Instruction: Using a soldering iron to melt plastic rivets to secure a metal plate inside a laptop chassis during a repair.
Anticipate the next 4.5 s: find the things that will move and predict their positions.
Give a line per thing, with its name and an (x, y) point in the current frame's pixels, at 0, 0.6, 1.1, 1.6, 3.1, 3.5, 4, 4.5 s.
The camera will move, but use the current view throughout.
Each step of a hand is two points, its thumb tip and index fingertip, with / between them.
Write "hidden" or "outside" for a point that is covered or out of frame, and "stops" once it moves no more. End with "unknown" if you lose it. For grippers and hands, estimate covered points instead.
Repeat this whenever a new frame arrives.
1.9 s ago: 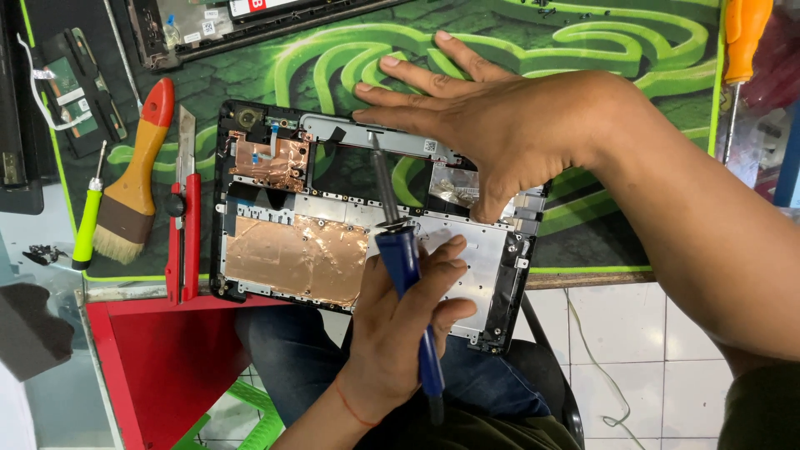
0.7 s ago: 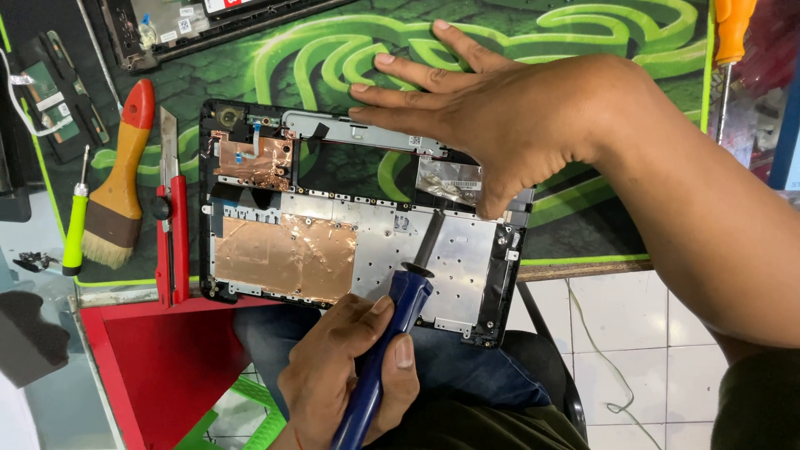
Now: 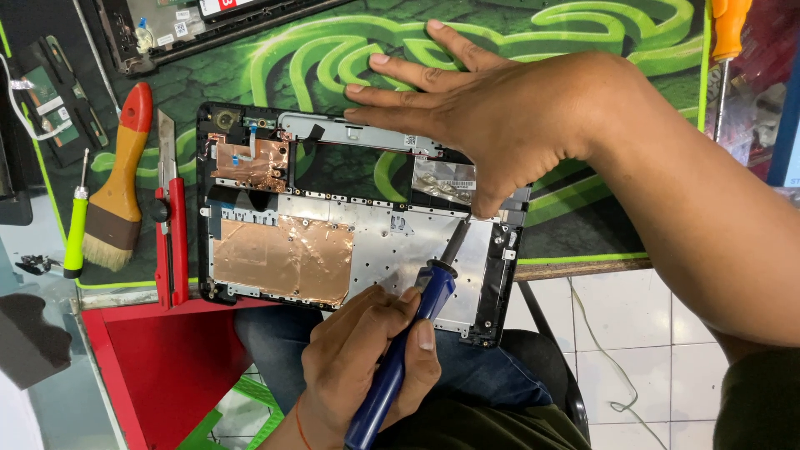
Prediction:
blue soldering iron: (421, 320) (427, 323) (287, 323) (432, 260) (400, 328) (404, 326) (389, 310) (426, 267)
left hand: (429, 330)/(409, 327) (445, 324)/(431, 310) (326, 369)/(285, 304) (501, 291)/(458, 283) (422, 325)/(412, 304) (427, 307)/(410, 304) (408, 290)/(391, 302) (481, 290)/(468, 249)
right hand: (487, 214)/(348, 114) (487, 216)/(347, 116) (490, 214)/(347, 117) (474, 229)/(345, 114) (487, 216)/(448, 123) stops

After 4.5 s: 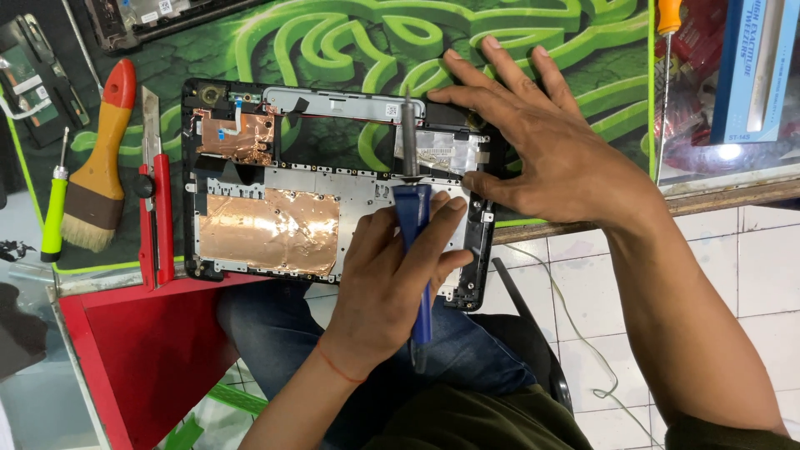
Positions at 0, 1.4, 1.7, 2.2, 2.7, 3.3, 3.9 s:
blue soldering iron: (414, 231) (395, 287) (399, 283) (412, 280) (351, 259) (404, 258) (400, 280)
left hand: (466, 254)/(452, 208) (415, 277)/(395, 275) (419, 276)/(398, 271) (436, 255)/(411, 273) (396, 285)/(343, 235) (461, 336)/(431, 216) (420, 274)/(406, 264)

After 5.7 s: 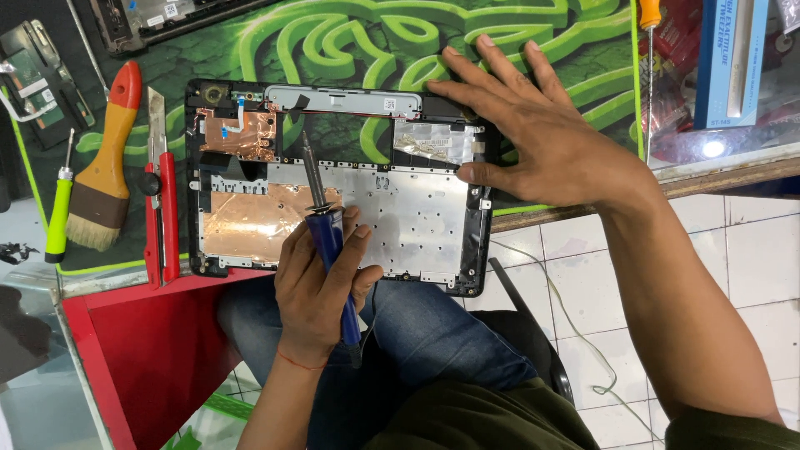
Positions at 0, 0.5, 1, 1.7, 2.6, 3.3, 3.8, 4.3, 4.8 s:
blue soldering iron: (330, 245) (307, 294) (291, 414) outside (281, 399) (287, 385) (288, 383) (293, 377) (367, 153)
left hand: (380, 272)/(368, 231) (356, 323)/(344, 278) (327, 427)/(325, 381) outside/(308, 427) (325, 438)/(324, 388) (326, 424)/(327, 376) (327, 422)/(328, 374) (334, 413)/(333, 368) (402, 188)/(386, 197)
right hand: (459, 176)/(427, 82) (478, 132)/(461, 63) (477, 153)/(491, 144) (489, 152)/(484, 153) (494, 140)/(489, 124) (486, 168)/(477, 158) (499, 175)/(478, 163) (484, 182)/(468, 169) (437, 183)/(443, 140)

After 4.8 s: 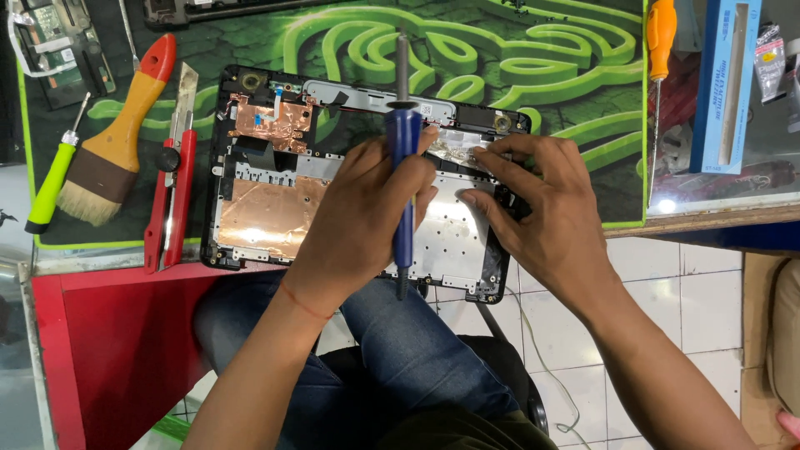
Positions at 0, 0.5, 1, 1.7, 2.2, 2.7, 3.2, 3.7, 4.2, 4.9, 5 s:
blue soldering iron: (402, 156) (427, 146) (430, 135) (413, 168) (413, 204) (413, 201) (405, 201) (399, 189) (413, 199) (425, 204) (431, 200)
laptop chassis with metal plate: (364, 183) (362, 180) (361, 181) (362, 196) (362, 196) (363, 197) (364, 199) stops
left hand: (431, 194)/(416, 201) (439, 179)/(447, 175) (445, 174)/(450, 179) (429, 205)/(441, 187) (430, 220)/(434, 226) (433, 219)/(434, 220) (408, 230)/(427, 230) (410, 231)/(430, 213) (417, 211)/(436, 216) (422, 219)/(445, 225) (430, 219)/(454, 227)
right hand: (462, 194)/(473, 154) (462, 192)/(470, 153) (470, 163)/(474, 158) (460, 225)/(452, 179) (469, 228)/(450, 180) (463, 219)/(449, 182) (467, 220)/(448, 183) (456, 219)/(451, 182) (468, 221)/(440, 180) (504, 222)/(505, 181) (496, 219)/(495, 183)

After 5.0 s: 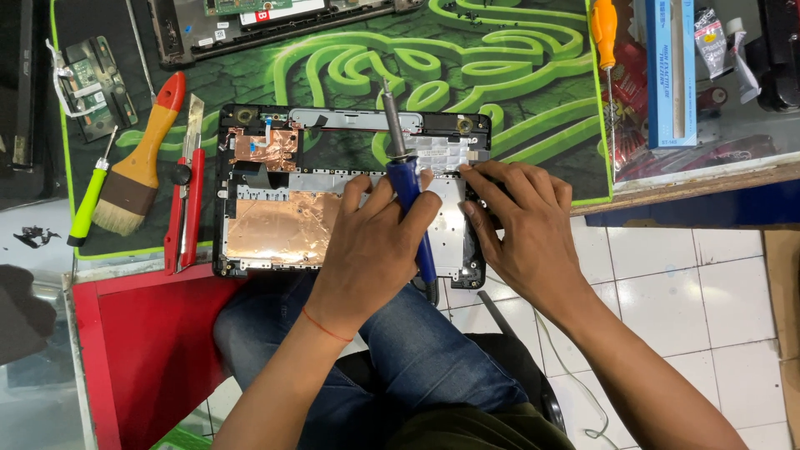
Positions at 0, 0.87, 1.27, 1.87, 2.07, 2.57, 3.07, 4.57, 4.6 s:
blue soldering iron: (406, 190) (420, 189) (425, 199) (383, 266) (288, 380) outside outside (329, 381) (329, 381)
laptop chassis with metal plate: (351, 195) (351, 194) (349, 195) (350, 195) (350, 197) (351, 201) (350, 194) (344, 177) (345, 177)
left hand: (407, 208)/(428, 212) (431, 209)/(441, 213) (432, 218)/(446, 216) (414, 280)/(405, 297) (356, 370)/(332, 391) outside outside (320, 426)/(312, 376) (320, 429)/(312, 377)
right hand: (467, 203)/(462, 171) (469, 200)/(450, 174) (470, 202)/(448, 177) (476, 203)/(453, 169) (475, 204)/(445, 173) (470, 213)/(453, 181) (479, 263)/(473, 263) (462, 282)/(453, 245) (462, 281)/(453, 247)

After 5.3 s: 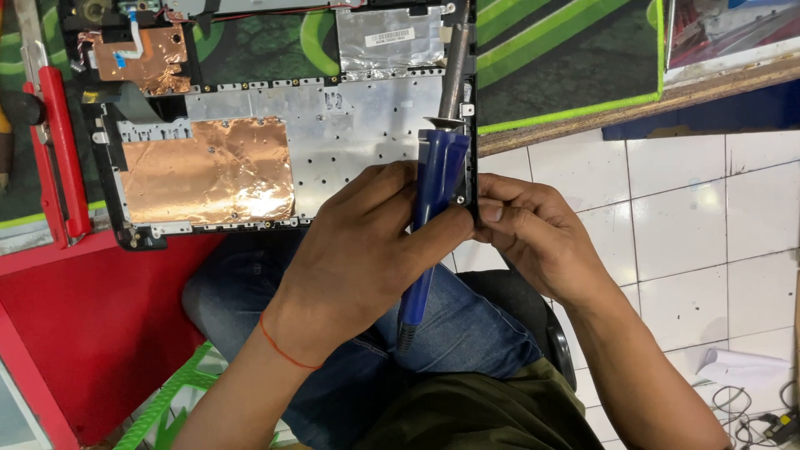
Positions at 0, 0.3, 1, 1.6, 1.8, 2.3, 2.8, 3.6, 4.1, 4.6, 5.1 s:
blue soldering iron: (436, 181) (431, 177) (418, 164) (344, 337) (365, 336) (378, 315) (389, 313) (367, 336) (430, 248) (338, 288) (227, 344)
left hand: (454, 216)/(454, 219) (454, 211)/(458, 212) (450, 211)/(446, 207) (344, 341)/(333, 315) (361, 344)/(353, 311) (392, 313)/(373, 322) (406, 314)/(388, 314) (381, 370)/(363, 346) (483, 291)/(456, 266) (428, 351)/(386, 299) (200, 346)/(275, 334)
right hand: (482, 210)/(441, 191) (469, 216)/(437, 195) (457, 201)/(477, 239) (455, 207)/(487, 245) (452, 209)/(491, 241) (460, 216)/(494, 248) (457, 214)/(479, 249) (450, 212)/(472, 246) (453, 211)/(483, 244) (450, 209)/(473, 245) (453, 204)/(484, 242)

